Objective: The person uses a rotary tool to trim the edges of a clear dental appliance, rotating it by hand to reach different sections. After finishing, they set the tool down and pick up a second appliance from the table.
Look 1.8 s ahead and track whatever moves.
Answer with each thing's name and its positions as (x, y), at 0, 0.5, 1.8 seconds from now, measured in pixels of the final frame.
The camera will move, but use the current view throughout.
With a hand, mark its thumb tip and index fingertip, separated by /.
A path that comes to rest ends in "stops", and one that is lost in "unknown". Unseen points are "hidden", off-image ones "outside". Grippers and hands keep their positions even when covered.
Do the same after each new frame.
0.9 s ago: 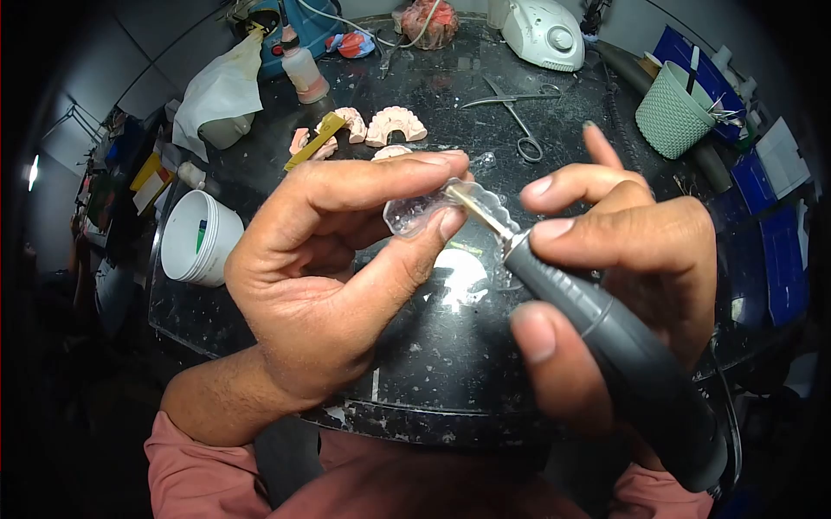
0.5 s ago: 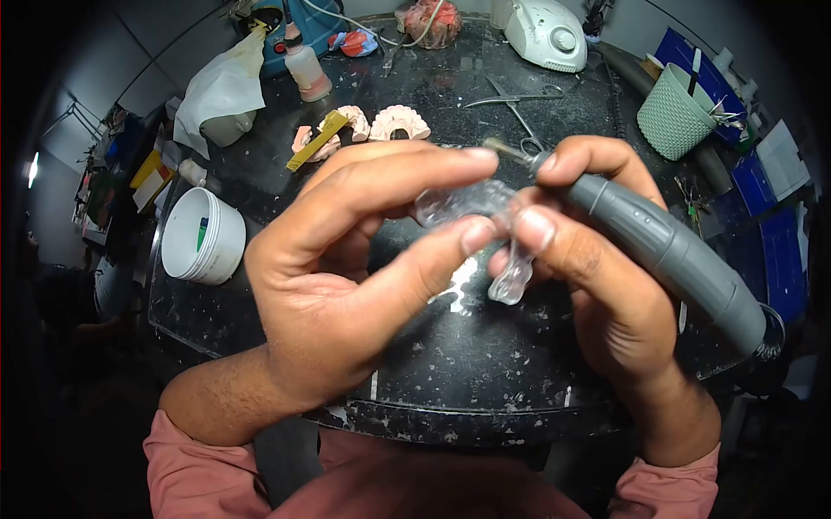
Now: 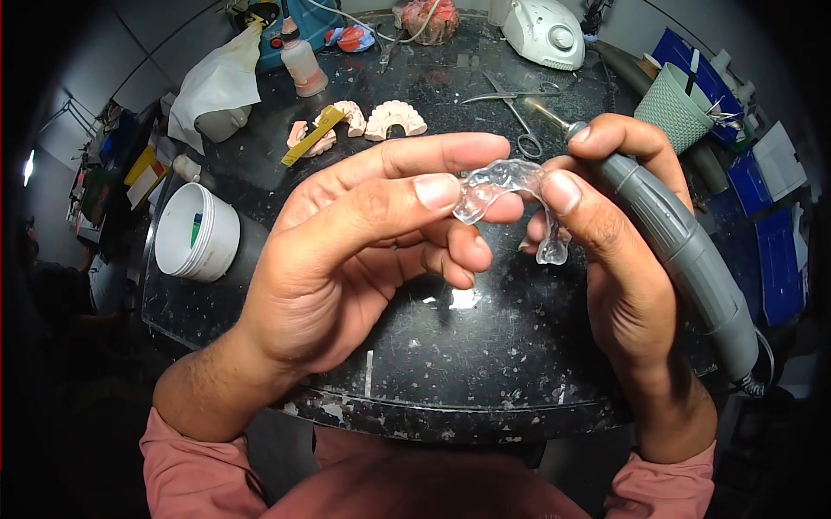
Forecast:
gray handheld rotary tool: (670, 239) (654, 244) (615, 300)
clear dental appliance: (515, 179) (504, 198) (470, 204)
left hand: (423, 159)/(472, 142) (428, 196)/(471, 165) (434, 219)/(470, 148)
right hand: (570, 187)/(581, 139) (553, 200)/(563, 151) (510, 236)/(528, 189)

